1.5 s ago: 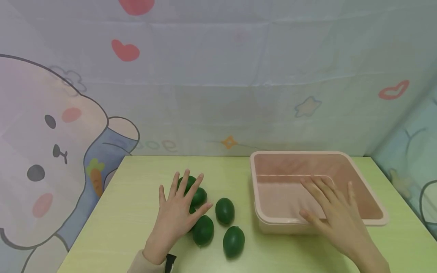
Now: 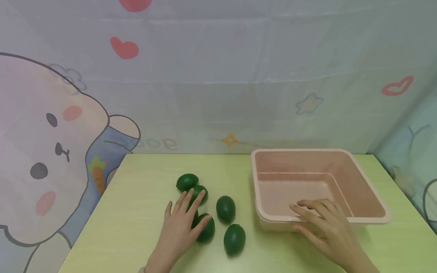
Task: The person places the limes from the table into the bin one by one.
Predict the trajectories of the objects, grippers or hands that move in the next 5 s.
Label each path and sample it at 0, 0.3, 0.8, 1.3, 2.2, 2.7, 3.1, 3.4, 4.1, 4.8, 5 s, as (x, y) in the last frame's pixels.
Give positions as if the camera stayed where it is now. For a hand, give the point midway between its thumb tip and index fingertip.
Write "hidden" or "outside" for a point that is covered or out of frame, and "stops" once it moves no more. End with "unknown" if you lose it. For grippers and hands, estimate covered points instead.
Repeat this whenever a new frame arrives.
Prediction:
green lime: (234, 239) (234, 239) (234, 239) (234, 239) (234, 239) (234, 239) (234, 239) (235, 239) (236, 239) (236, 232) (236, 229)
left hand: (207, 200) (209, 204) (213, 214) (222, 221) (238, 230) (239, 234) (239, 234) (239, 233) (239, 233) (239, 226) (239, 223)

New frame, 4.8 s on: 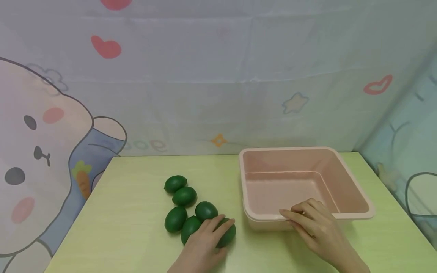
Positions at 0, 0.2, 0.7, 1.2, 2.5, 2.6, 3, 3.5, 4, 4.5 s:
green lime: (225, 233) (225, 230) (223, 220) (222, 209) (227, 183) (229, 183) (235, 179) (241, 171) (251, 167) (261, 161)
left hand: (227, 227) (228, 224) (226, 214) (225, 203) (229, 179) (230, 178) (235, 174) (242, 168) (252, 163) (260, 159)

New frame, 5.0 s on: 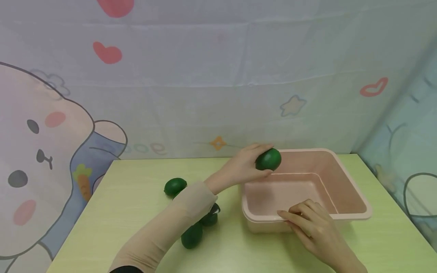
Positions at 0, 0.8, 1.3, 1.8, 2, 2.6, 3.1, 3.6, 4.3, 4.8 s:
green lime: hidden (292, 162) (300, 169) (303, 174) (304, 175) (312, 201) stops

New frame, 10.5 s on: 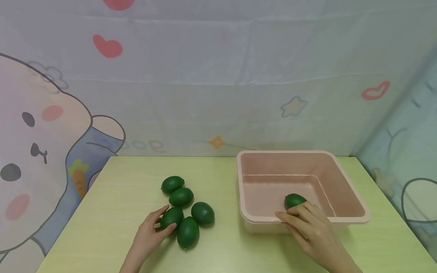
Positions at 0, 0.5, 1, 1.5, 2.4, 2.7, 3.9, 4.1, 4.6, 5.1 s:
green lime: (172, 219) (172, 220) (172, 219) (172, 219) (167, 216) (167, 214) (177, 198) (179, 195) (184, 189) (190, 182)
left hand: (174, 209) (175, 210) (175, 210) (175, 210) (171, 207) (171, 205) (180, 191) (182, 189) (188, 183) (193, 178)

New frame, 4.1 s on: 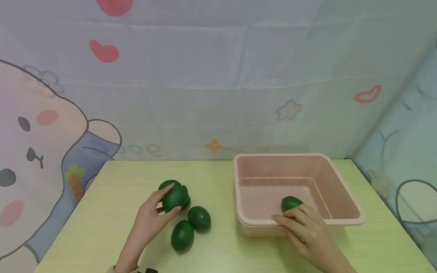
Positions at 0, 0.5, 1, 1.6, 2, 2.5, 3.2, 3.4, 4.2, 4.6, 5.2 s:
green lime: (175, 199) (180, 193) (186, 186) (194, 182) (201, 178) (208, 173) (220, 168) (222, 167) (234, 163) (240, 160) (251, 158)
left hand: (179, 193) (185, 186) (190, 181) (197, 177) (203, 174) (209, 169) (220, 164) (224, 163) (236, 160) (240, 157) (251, 155)

